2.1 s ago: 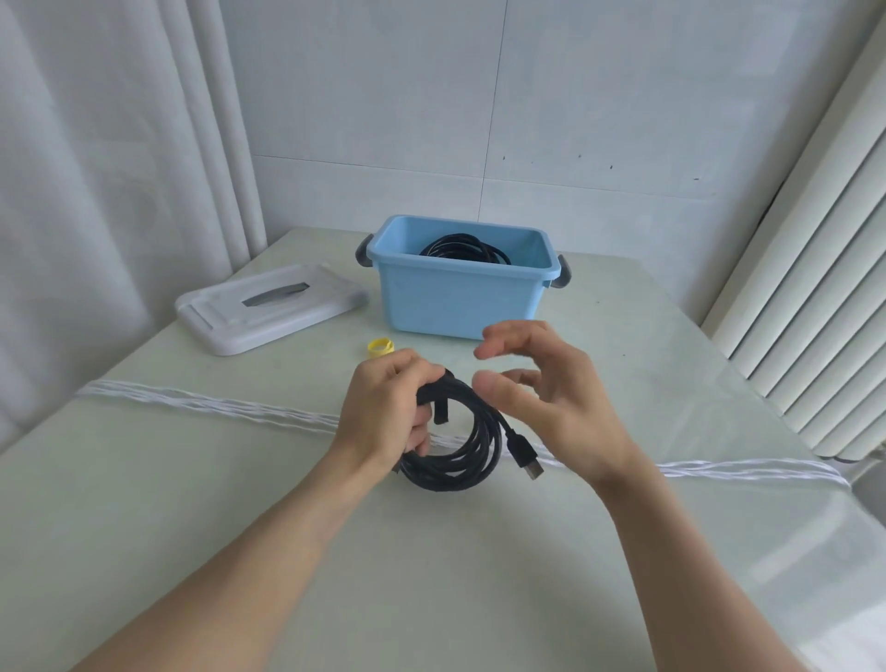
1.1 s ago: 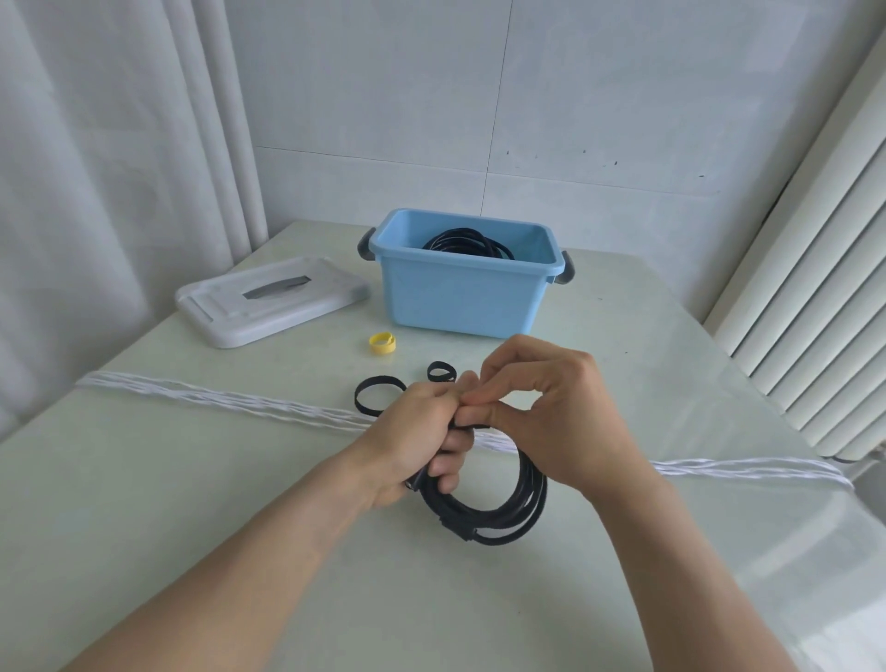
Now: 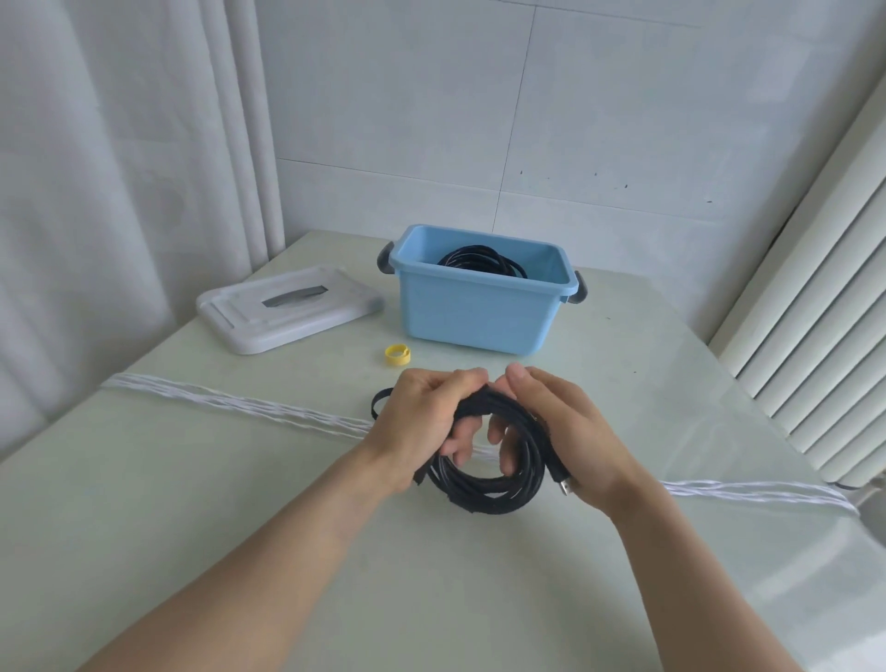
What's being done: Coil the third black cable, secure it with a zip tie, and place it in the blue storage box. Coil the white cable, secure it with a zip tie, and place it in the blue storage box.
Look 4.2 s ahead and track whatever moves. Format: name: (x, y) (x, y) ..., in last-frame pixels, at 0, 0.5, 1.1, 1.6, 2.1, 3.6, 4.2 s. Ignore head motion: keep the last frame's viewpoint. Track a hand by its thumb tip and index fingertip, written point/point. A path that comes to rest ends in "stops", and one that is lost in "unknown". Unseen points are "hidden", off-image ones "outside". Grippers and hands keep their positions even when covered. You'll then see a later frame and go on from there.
coiled black USB cable: (486, 454) (473, 437) (473, 177) (470, 260) hidden hidden hidden
white USB cable: hidden hidden (312, 426) (312, 426) (312, 426) (424, 471) (341, 483)
left hand: (483, 372)/(510, 413) (447, 337)/(461, 357) (383, 341)/(391, 348) (378, 346)/(391, 358) (388, 346)/(402, 360) (351, 477)/(353, 478) (109, 482)/(97, 477)
right hand: (507, 368)/(492, 409) (476, 387)/(466, 378) (476, 205)/(484, 166) (468, 257)/(487, 255) (475, 258)/(481, 264) (486, 481)/(489, 475) (523, 482)/(561, 497)

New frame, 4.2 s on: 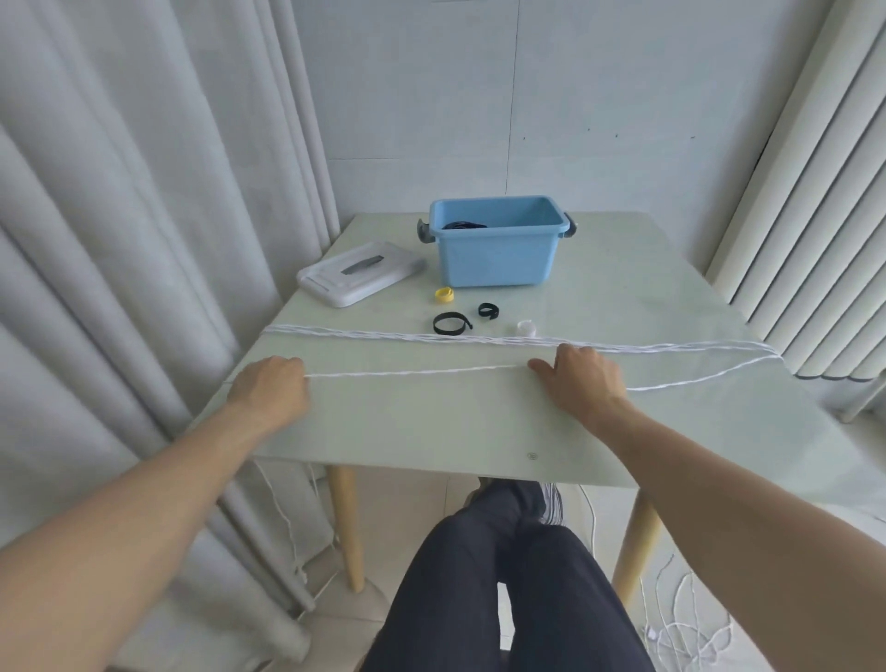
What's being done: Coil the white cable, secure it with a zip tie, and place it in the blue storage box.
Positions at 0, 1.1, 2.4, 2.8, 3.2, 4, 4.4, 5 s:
white USB cable: (422, 371) (545, 349) (618, 418) (608, 435) (585, 443) (524, 471) (570, 469) (488, 415)
left hand: (298, 374)/(287, 376) (464, 350)/(448, 386) (630, 404)/(638, 442) (534, 456)/(517, 488) (575, 440)/(569, 472) (506, 470)/(500, 512) (566, 446)/(577, 495) (435, 384)/(435, 403)
right hand: (537, 356)/(564, 366) (672, 370)/(716, 401) (632, 415)/(644, 429) (790, 373)/(811, 396) (691, 444)/(684, 410) (740, 421)/(747, 403) (586, 436)/(593, 462) (570, 478)/(580, 514)

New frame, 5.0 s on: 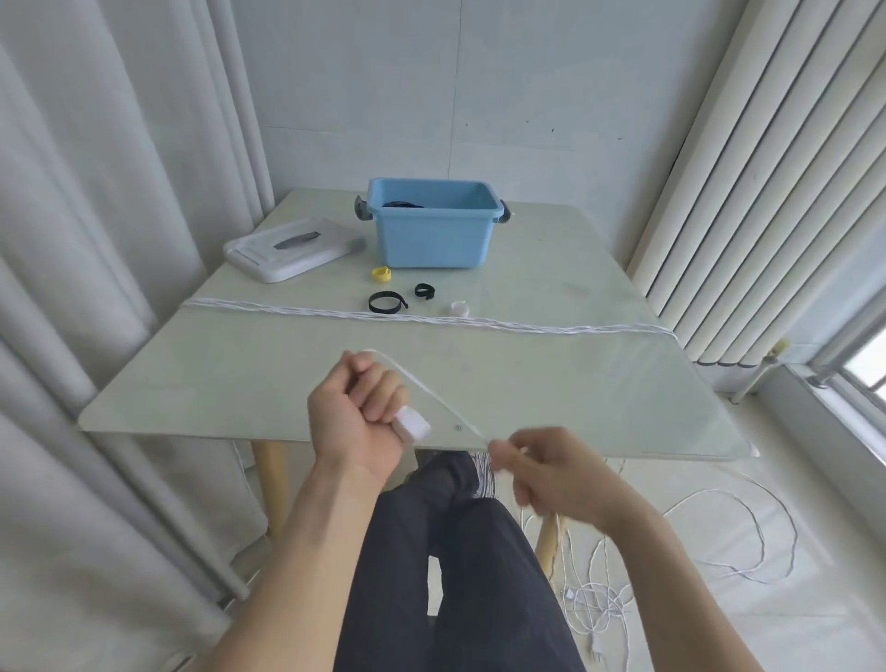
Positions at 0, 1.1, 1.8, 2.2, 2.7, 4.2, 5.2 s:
white USB cable: (415, 387) (488, 431) (482, 412) (479, 444) (367, 388) (465, 442) (376, 419)
left hand: (363, 356)/(361, 372) (479, 386)/(499, 417) (452, 367)/(467, 392) (467, 402)/(463, 430) (333, 367)/(349, 350) (437, 395)/(429, 436) (330, 391)/(331, 423)
right hand: (490, 444)/(498, 477) (521, 395)/(496, 431) (514, 362)/(488, 390) (525, 341)/(496, 378) (512, 438)/(515, 440) (487, 408)/(474, 435) (475, 462)/(472, 464)

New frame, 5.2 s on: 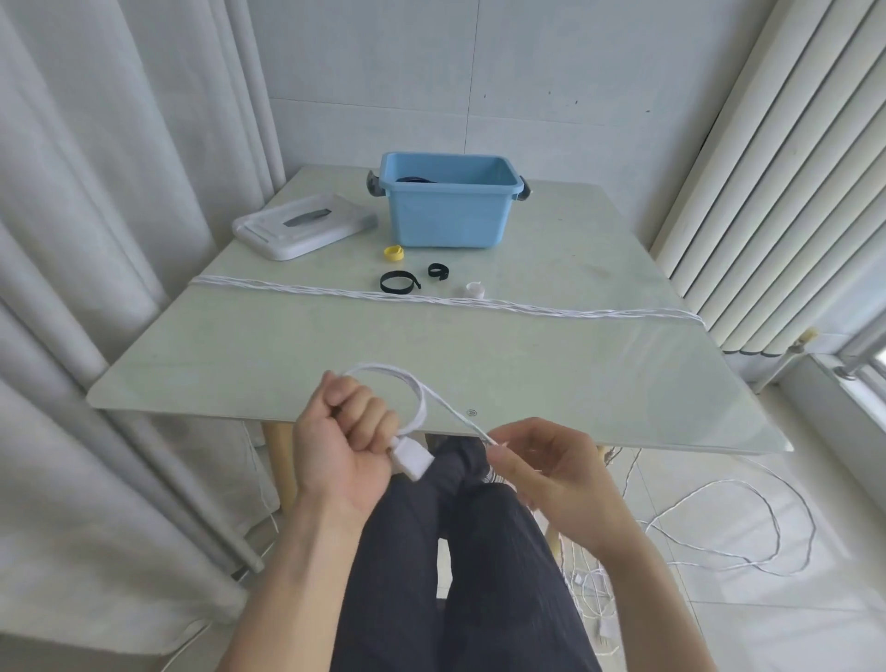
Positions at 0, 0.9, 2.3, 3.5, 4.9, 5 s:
white USB cable: (386, 402) (464, 464) (422, 471) (462, 469) (396, 397) (383, 393)
left hand: (339, 371)/(339, 404) (467, 424)/(478, 475) (430, 406)/(400, 446) (464, 434)/(473, 479) (349, 342)/(365, 380) (335, 340)/(363, 364)
right hand: (490, 448)/(487, 451) (505, 415)/(501, 430) (510, 419)/(526, 430) (503, 427)/(500, 445) (539, 392)/(525, 401) (561, 392)/(543, 407)

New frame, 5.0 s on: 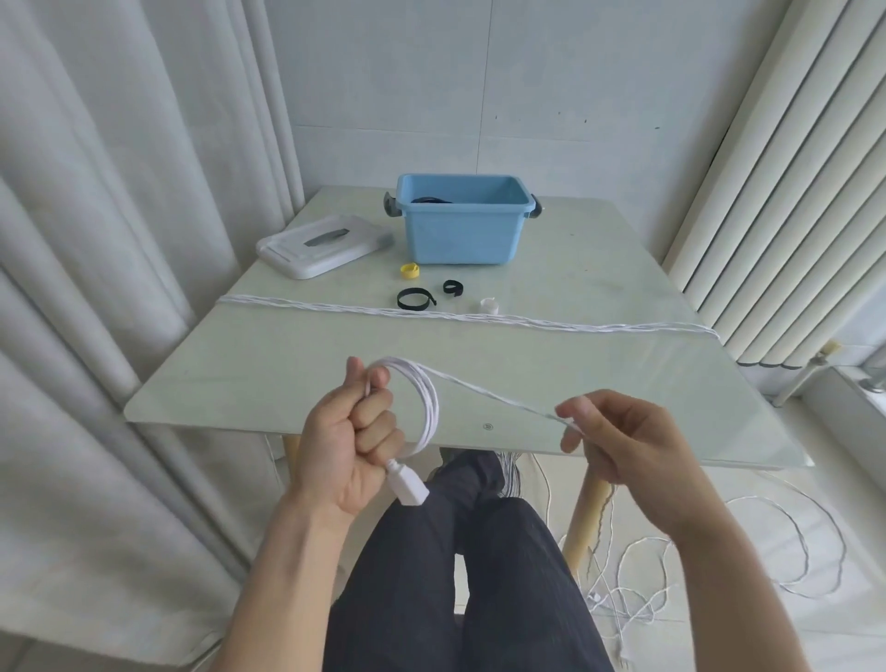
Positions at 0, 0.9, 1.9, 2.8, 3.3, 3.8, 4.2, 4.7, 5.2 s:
white USB cable: (404, 407) (434, 433) (473, 426) (467, 455) (395, 411) (443, 417) (488, 502) (502, 494) (431, 441)
left hand: (358, 358)/(386, 380) (434, 413)/(453, 437) (434, 377)/(450, 403) (432, 413)/(413, 446) (340, 406)/(361, 412) (445, 416)/(465, 429) (497, 442)/(479, 484) (489, 436)/(480, 482) (393, 401)/(391, 431)
right hand: (575, 406)/(558, 421) (474, 459)/(459, 459) (498, 387)/(482, 418) (467, 450)/(457, 461) (522, 484)/(519, 496) (484, 486)/(469, 493) (504, 452)/(511, 460) (513, 421)/(507, 492) (516, 463)/(515, 470)

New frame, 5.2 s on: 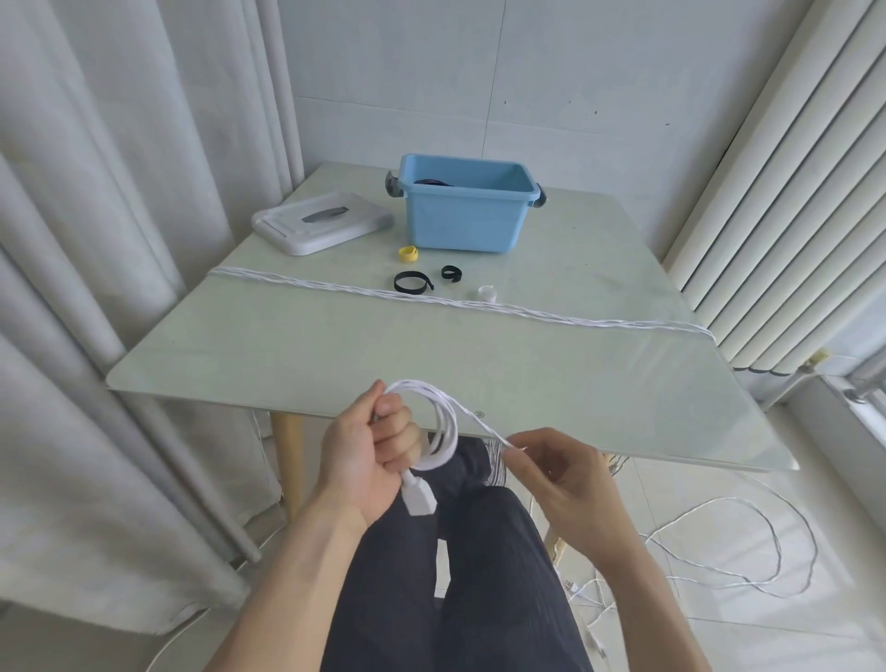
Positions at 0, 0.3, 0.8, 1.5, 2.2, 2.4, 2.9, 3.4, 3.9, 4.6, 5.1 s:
white USB cable: (421, 425) (417, 428) (412, 393) (337, 379) (477, 481) (471, 459) (393, 392) (371, 378) (496, 468) (485, 468) (343, 373)
left hand: (384, 383)/(381, 413) (381, 372)/(387, 410) (369, 368)/(376, 386) (301, 351)/(304, 361) (472, 414)/(490, 478) (464, 394)/(451, 442) (338, 359)/(349, 385) (369, 358)/(374, 344) (499, 418)/(509, 461) (482, 421)/(456, 447) (326, 340)/(327, 359)
right hand: (506, 452)/(504, 459) (570, 424)/(567, 440) (503, 480)/(492, 478) (481, 524)/(484, 539) (538, 401)/(521, 417) (518, 412)/(510, 436) (529, 448)/(533, 463) (482, 507)/(492, 524) (517, 403)/(515, 416) (514, 409)/(520, 444) (510, 508)/(511, 504)

